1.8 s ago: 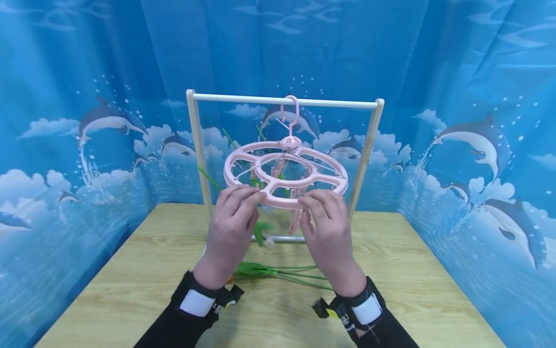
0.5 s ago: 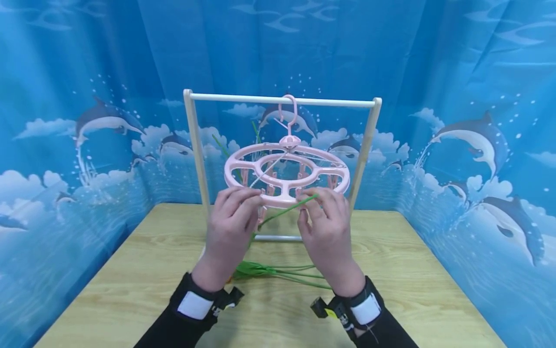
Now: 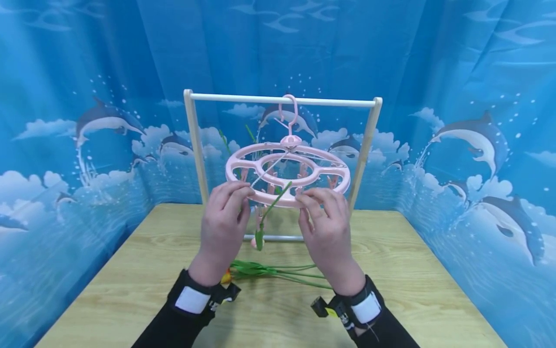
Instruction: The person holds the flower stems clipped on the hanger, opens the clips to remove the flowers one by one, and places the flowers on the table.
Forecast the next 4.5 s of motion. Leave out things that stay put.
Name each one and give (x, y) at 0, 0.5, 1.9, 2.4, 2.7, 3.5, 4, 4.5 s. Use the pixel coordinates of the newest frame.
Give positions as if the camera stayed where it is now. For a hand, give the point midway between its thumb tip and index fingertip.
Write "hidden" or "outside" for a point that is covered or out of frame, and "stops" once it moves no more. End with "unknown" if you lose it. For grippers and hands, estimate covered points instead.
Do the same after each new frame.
pink round clip hanger: (288, 172) (289, 172) (280, 173) (272, 171) (270, 171) (285, 170) (281, 171) (289, 169)
pale pink tulip with green stem: (267, 211) (282, 220) (296, 215) (298, 212) (304, 213) (299, 230) (299, 216) (297, 216)
left hand: (248, 195) (262, 203) (249, 194) (256, 195) (258, 197) (284, 231) (289, 233) (280, 229)
right hand: (299, 201) (302, 202) (305, 198) (325, 200) (300, 200) (305, 196) (303, 197) (324, 197)

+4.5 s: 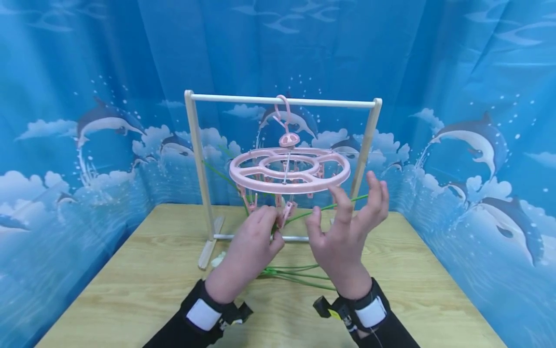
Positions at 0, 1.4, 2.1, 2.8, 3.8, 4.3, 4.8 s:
pale pink tulip with green stem: (297, 217) (295, 222) (294, 222) (289, 222) (279, 227) (278, 230) (277, 233)
left hand: (280, 229) (283, 225) (278, 226) (275, 223) (266, 227) (265, 229) (263, 233)
right hand: (324, 197) (294, 217) (297, 206) (299, 221) (297, 231) (294, 235) (293, 238)

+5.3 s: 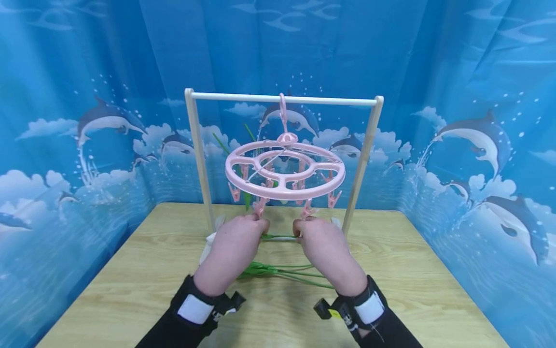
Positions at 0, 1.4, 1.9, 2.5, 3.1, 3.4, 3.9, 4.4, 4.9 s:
pale pink tulip with green stem: (278, 236) (278, 243) (278, 245) (279, 248) (279, 250) (278, 253) (278, 255) stops
left hand: (263, 235) (262, 244) (262, 245) (262, 250) (261, 251) (261, 252) stops
right hand: (295, 240) (292, 248) (291, 250) (292, 252) (291, 255) (291, 257) stops

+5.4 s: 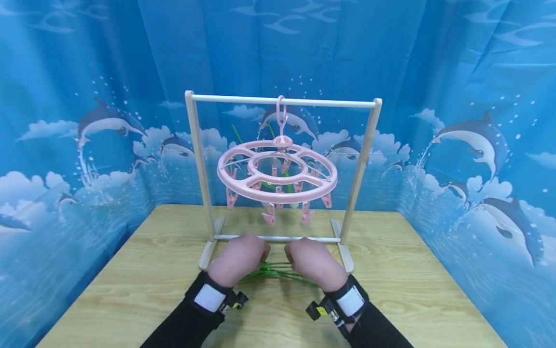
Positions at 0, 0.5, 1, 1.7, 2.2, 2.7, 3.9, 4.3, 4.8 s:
left hand: (259, 261) (258, 264) (257, 268) (257, 271) (256, 273) (255, 275) (254, 279) stops
right hand: (291, 265) (291, 266) (291, 269) (293, 271) (292, 273) (294, 277) (291, 281) stops

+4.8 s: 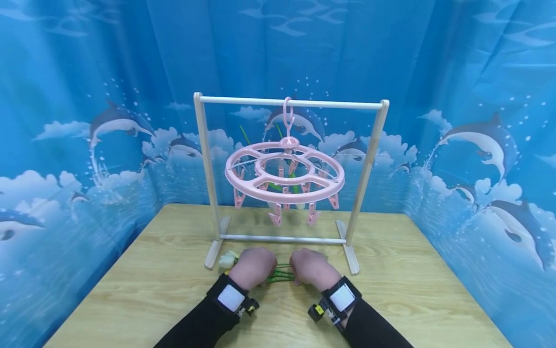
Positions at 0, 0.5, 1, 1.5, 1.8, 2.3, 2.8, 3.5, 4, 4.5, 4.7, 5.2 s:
left hand: (259, 279) (271, 272) (285, 220) (273, 199) (269, 200) (268, 200) (275, 204) (267, 201) (281, 210) (274, 206) stops
right hand: (296, 281) (291, 271) (290, 239) (293, 222) (300, 210) (308, 200) (299, 205) (308, 200) (295, 207) (309, 201) stops

